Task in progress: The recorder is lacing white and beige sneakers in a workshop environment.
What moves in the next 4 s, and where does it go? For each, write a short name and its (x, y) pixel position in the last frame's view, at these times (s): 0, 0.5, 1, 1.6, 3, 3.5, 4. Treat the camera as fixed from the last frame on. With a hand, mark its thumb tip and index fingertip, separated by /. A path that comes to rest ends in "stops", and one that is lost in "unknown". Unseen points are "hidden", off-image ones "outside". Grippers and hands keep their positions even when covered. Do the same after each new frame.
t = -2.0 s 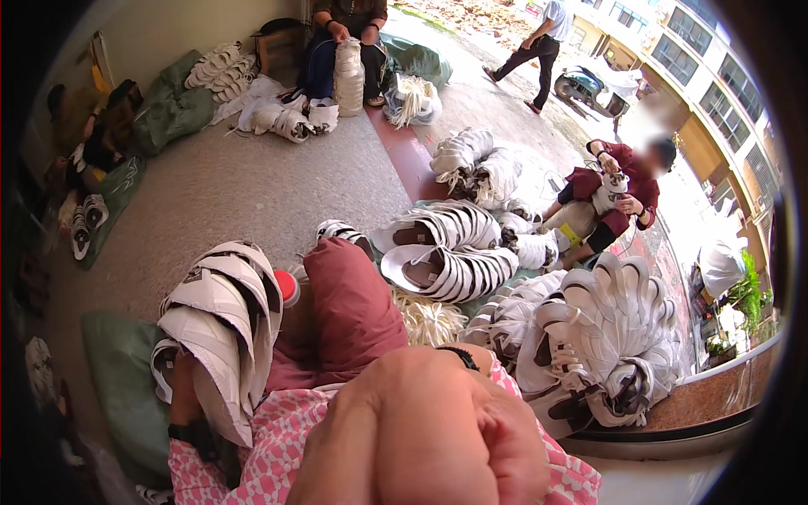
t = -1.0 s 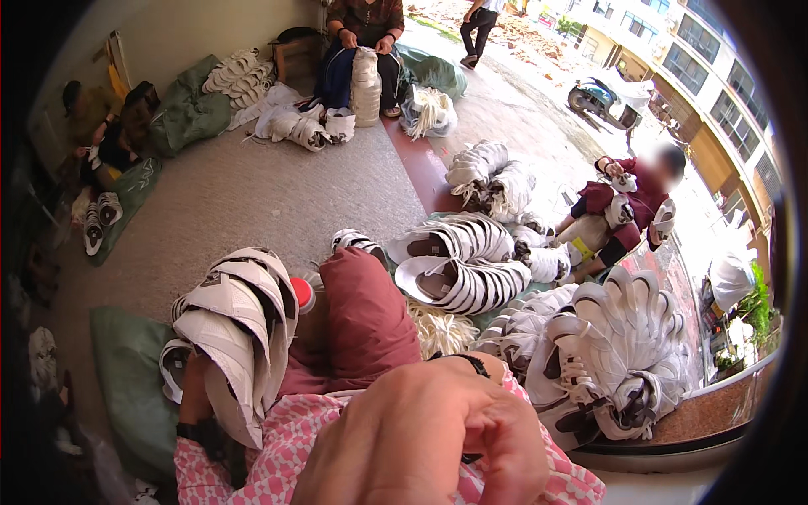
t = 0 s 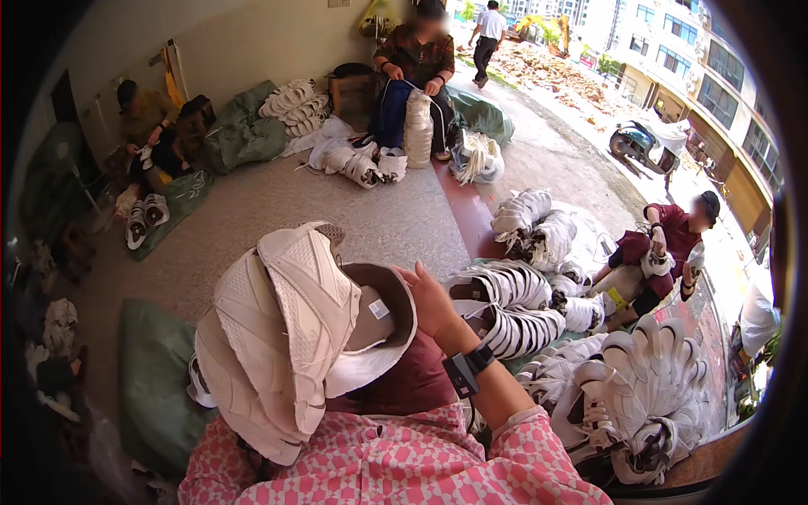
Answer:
stack of white and beige sneaker uppers: (288, 336) (354, 348) (373, 349) (342, 318) (352, 345) (350, 341) (347, 335)
right hand: (412, 262)/(378, 269) (396, 292)/(372, 284) (399, 318)/(395, 295) (373, 301)/(384, 278) (347, 291)/(350, 277) (360, 287)/(360, 280) (488, 367)/(487, 365)

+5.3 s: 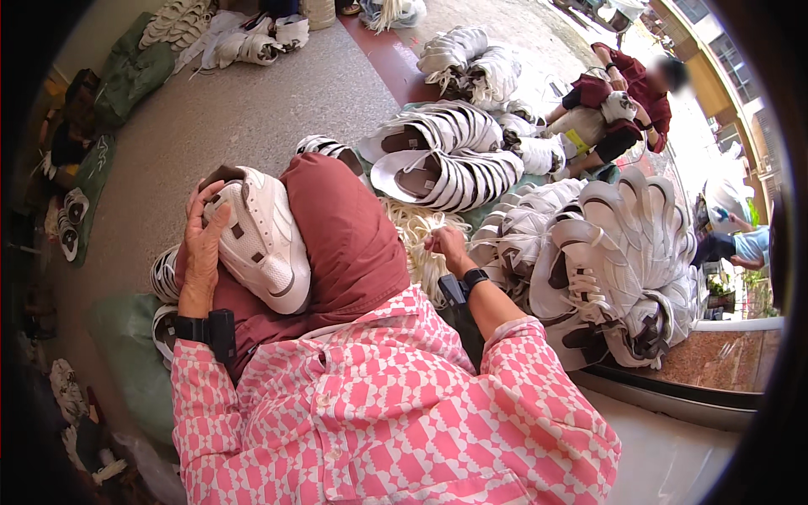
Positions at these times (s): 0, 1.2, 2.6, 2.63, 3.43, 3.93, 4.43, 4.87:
white shoelace: (428, 246) (244, 248) (281, 275) (283, 275) (288, 272) (278, 275) (277, 291) (281, 285)
left hand: (225, 205)/(220, 186) (85, 339)/(95, 351) (235, 211)/(220, 186) (245, 210)/(229, 183) (245, 195)/(237, 176) (242, 197)/(237, 173) (145, 264)/(151, 242) (253, 249)/(249, 241)
right hand: (434, 230)/(432, 235) (423, 151)/(416, 158) (281, 135)/(272, 136) (267, 140)/(258, 142) (240, 165)/(241, 163) (236, 174)/(239, 170) (276, 155)/(275, 151) (294, 238)/(290, 234)

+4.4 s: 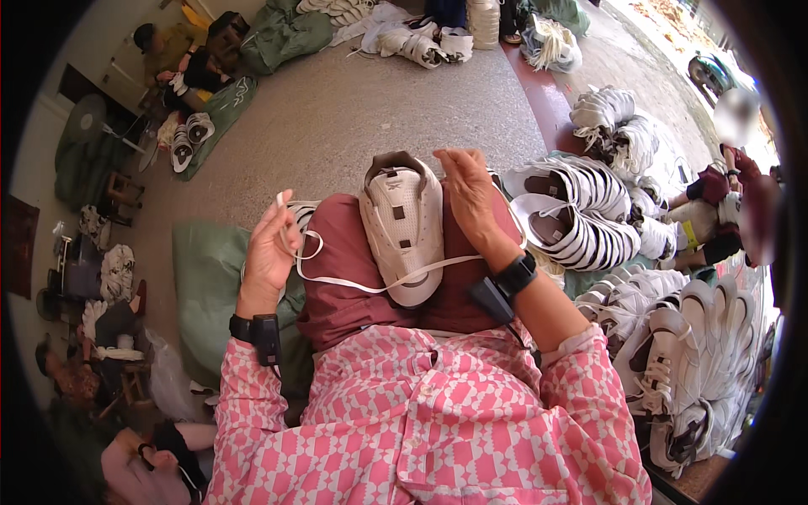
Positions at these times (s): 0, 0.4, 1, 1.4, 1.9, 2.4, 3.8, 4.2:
left hand: (280, 205)/(291, 189) (394, 233)/(393, 225) (400, 247)/(393, 241) (401, 247)/(394, 240) (398, 245)/(396, 238) (398, 246)/(392, 241) (400, 248)/(398, 239) (389, 246)/(384, 237)
right hand: (441, 158)/(440, 154) (435, 238)/(433, 234) (422, 244)/(423, 241) (427, 243)/(425, 241) (405, 254)/(405, 251) (424, 243)/(426, 241) (419, 246)/(419, 239) (412, 251)/(406, 242)

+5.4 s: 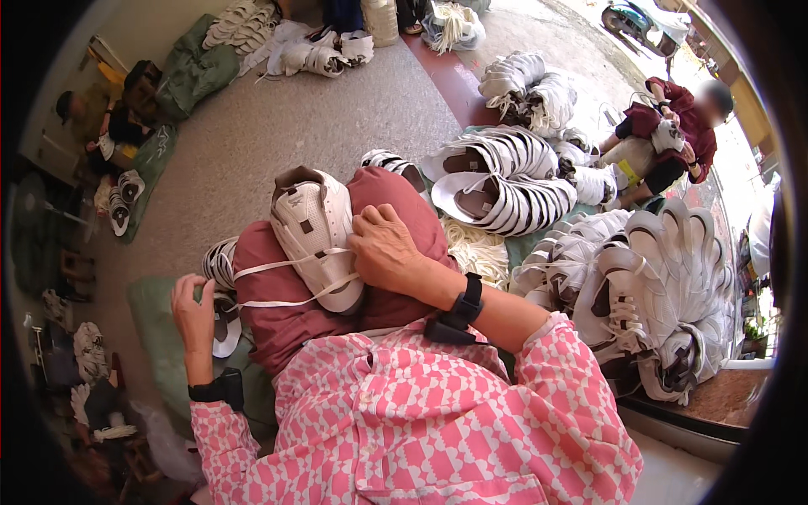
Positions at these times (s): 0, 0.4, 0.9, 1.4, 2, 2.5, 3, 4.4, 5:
white shoelace: (309, 261) (329, 259) (327, 253) (323, 253) (321, 255) (324, 255) (333, 259) (331, 253) (347, 260)
left hand: (207, 283)/(199, 280) (306, 269)/(298, 274) (139, 305)/(144, 298) (124, 375)/(125, 362) (142, 429)/(141, 414) (201, 274)/(205, 260) (328, 250)/(325, 237) (321, 255)/(322, 249) (329, 250)/(332, 238)
right hand: (357, 255)/(358, 247) (371, 284)/(371, 280) (524, 210)/(520, 226) (568, 210)/(564, 207) (575, 185)/(576, 181) (424, 189)/(422, 184) (352, 252)/(359, 253) (343, 250)/(336, 236) (344, 254)/(342, 240)

